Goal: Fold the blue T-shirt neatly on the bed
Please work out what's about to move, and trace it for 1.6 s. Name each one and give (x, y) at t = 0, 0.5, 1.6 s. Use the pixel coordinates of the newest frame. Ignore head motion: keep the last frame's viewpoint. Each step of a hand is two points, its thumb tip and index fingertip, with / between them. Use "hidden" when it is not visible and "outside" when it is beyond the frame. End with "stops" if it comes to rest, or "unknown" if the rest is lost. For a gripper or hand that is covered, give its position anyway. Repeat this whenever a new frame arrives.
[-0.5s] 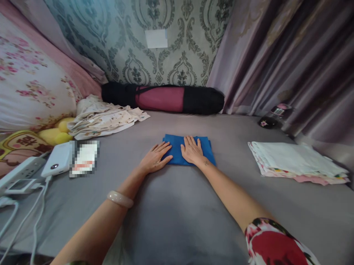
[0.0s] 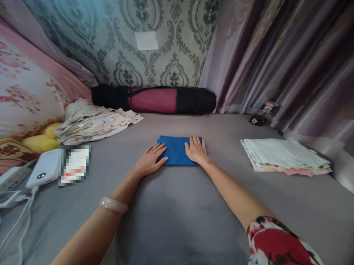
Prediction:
right hand: (187, 142)/(191, 136) (190, 142)/(193, 136) (194, 141)/(194, 138)

